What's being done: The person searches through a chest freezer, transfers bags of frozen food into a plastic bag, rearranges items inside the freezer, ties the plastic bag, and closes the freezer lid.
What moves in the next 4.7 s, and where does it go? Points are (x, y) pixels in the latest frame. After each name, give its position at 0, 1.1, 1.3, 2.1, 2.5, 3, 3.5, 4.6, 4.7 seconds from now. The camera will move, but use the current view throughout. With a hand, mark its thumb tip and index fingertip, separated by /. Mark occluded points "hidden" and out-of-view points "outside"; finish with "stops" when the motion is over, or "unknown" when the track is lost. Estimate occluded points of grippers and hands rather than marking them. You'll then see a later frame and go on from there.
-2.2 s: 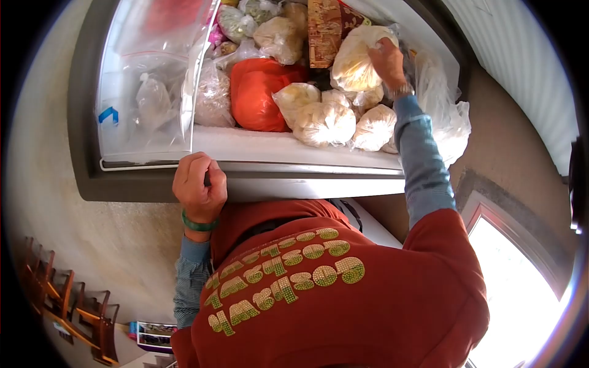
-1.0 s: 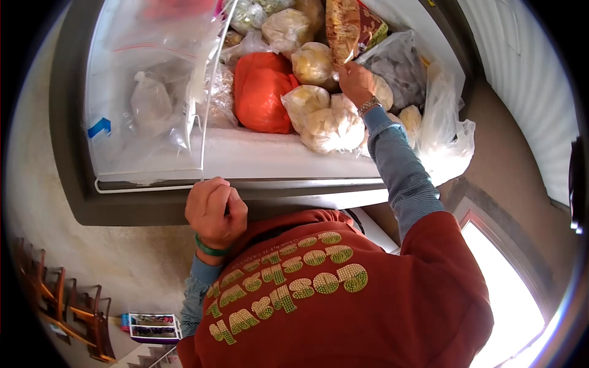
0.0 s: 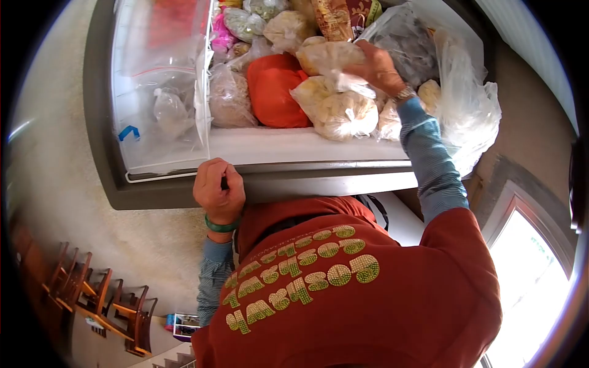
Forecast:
small clear bag of pale food: (329, 58) (239, 45) stops
clear bag of cream-colored chunks: (346, 115) (346, 115) (343, 115) (257, 20) outside stops
clear bag of whitish food: (390, 121) (390, 121) (390, 121) (390, 121) (390, 121) (401, 117) (389, 125) (258, 30) (258, 30)
right hand: (345, 68)/(355, 46) (332, 88)/(337, 63) (349, 129)/(358, 88) (268, 22)/(283, 13) (280, 17)/(282, 7) (400, 119)/(409, 89) (400, 129)/(387, 95) (285, 100)/(280, 65) (281, 101)/(273, 68)

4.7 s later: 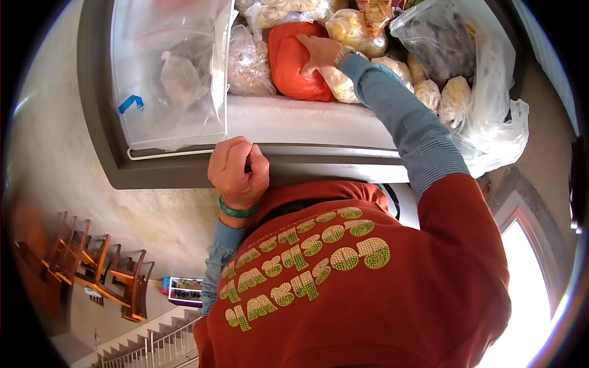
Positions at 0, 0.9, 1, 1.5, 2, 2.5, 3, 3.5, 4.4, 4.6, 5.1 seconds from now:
red plastic bag of food: (296, 62) (296, 62) (296, 62) (296, 62) (296, 62) (296, 62) (296, 62) (299, 60) (282, 59) (297, 51) (290, 49)
clear bag of yellow and white chunks: (342, 86) (345, 82) (347, 81) (346, 69) outside outside outside hidden hidden hidden hidden
oblong clear bag of pale food: (394, 72) (394, 72) (394, 72) (394, 72) (394, 72) (394, 72) (372, 81) (378, 85) stops
left hand: (251, 146)/(250, 146) (250, 147)/(251, 148) (251, 146)/(250, 147) (249, 145)/(250, 146) (249, 143)/(250, 143) (248, 144)/(251, 147) (251, 145)/(253, 147) (250, 146)/(251, 146) (263, 133)/(259, 127) (311, 85)/(309, 45) (283, 69)/(289, 49)
right hand: (305, 72)/(299, 36) (350, 86)/(335, 56) (345, 84)/(334, 56) (347, 68)/(333, 45) outside outside (359, 86)/(372, 67) (322, 76)/(324, 53) (293, 43)/(293, 46) (296, 63)/(298, 66) (356, 50)/(358, 45)

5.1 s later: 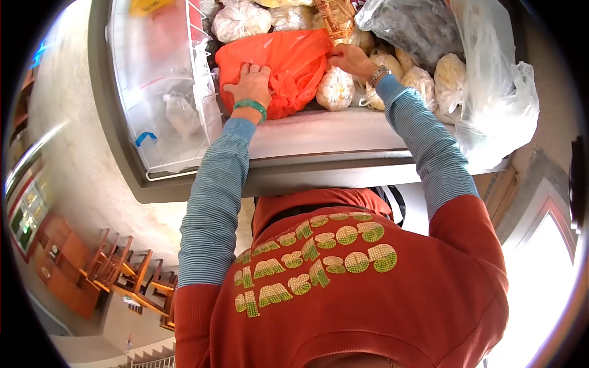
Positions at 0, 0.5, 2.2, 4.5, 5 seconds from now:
left hand: (264, 91)/(266, 72) (280, 92)/(288, 77) (239, 25)/(244, 19) unknown
right hand: (330, 56)/(333, 50) (329, 93)/(325, 68) (340, 37)/(323, 49) unknown

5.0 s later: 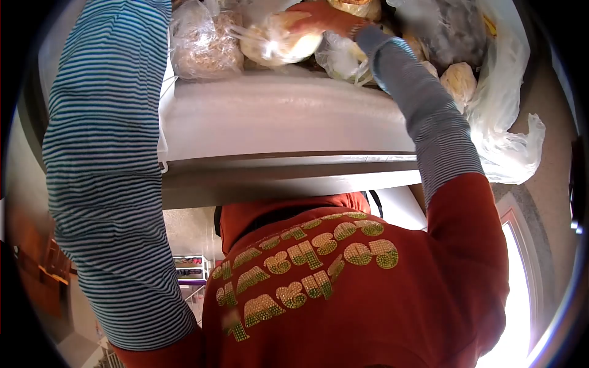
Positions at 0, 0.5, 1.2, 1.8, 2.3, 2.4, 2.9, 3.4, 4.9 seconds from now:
oval clear bag of pale slices: (458, 85) (458, 85) (454, 91) (426, 105) (337, 48) (285, 31) (285, 19) stops
small clear bag of whitish food: (416, 83) (416, 83) (416, 83) (416, 83) (416, 83) (416, 83) (410, 86) (380, 79) (332, 53)
clear bag of beige lumps: hidden (416, 49) (416, 49) (416, 49) (416, 49) (416, 49) (416, 49) (416, 49) (393, 25)

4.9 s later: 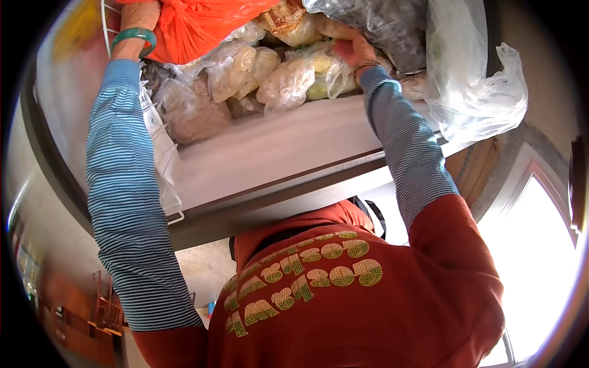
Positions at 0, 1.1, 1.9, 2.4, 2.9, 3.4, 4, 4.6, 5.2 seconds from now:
red plastic bag of food: hidden hidden (203, 19) (197, 34) (196, 34) (196, 17) (200, 6) (198, 15) (198, 10)
clear bag of beige lumps: (339, 30) (334, 25) (343, 42) (269, 97) (219, 106) (226, 107) stops
right hand: (345, 27)/(343, 27) (332, 25)/(332, 22) (362, 39)/(357, 44) (309, 98)/(298, 82) (247, 123)/(250, 104) (379, 75)/(379, 69) (371, 63)/(373, 49) (366, 62)/(365, 57) (368, 67)/(366, 65)

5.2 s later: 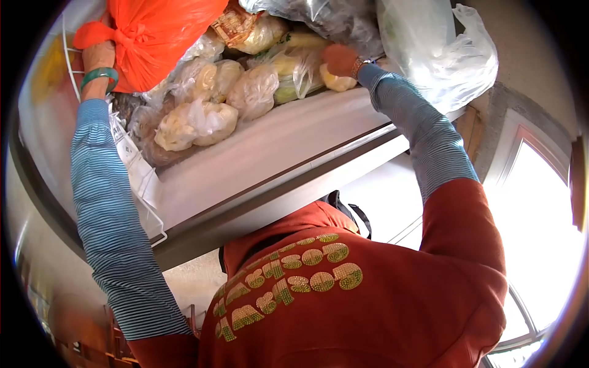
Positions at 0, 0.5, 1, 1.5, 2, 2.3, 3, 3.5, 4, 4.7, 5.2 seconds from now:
red plastic bag of food: (155, 37) (156, 38) (154, 43) (156, 49) (160, 45) (159, 7) (171, 0) (171, 6) outside (168, 2) (168, 2)
large translucent plastic shopping bag: (435, 53) (435, 53) (435, 53) (435, 53) (435, 53) (435, 53) (405, 35) (394, 57) (255, 80) (241, 82) (235, 89)
clear zip bag of dark frozen food: (327, 17) (327, 17) (327, 17) (327, 17) (327, 17) (327, 17) (327, 17) (327, 17) (327, 17) (343, 5) outside
small clear bag of yellow pieces: (337, 76) (332, 77) (333, 72) (311, 76) (231, 71) (242, 69) (242, 69) (242, 69) hidden hidden hidden
left hand: (108, 30)/(110, 17) (110, 29)/(110, 22) (111, 29)/(109, 23) (114, 27)/(109, 24) (120, 27)/(109, 18) (121, 29)/(112, 17) (124, 11)/(127, 17) (129, 12)/(128, 19) (130, 12)/(127, 5) (209, 143)/(208, 135) (202, 144)/(200, 139)
right hand: (330, 61)/(328, 59) (335, 67)/(317, 64) (335, 69)/(344, 75) (337, 75)/(350, 81) (248, 67)/(250, 56) (333, 33)/(351, 3) (430, 56)/(422, 52) (460, 53)/(451, 33) (222, 111)/(215, 114) outside outside

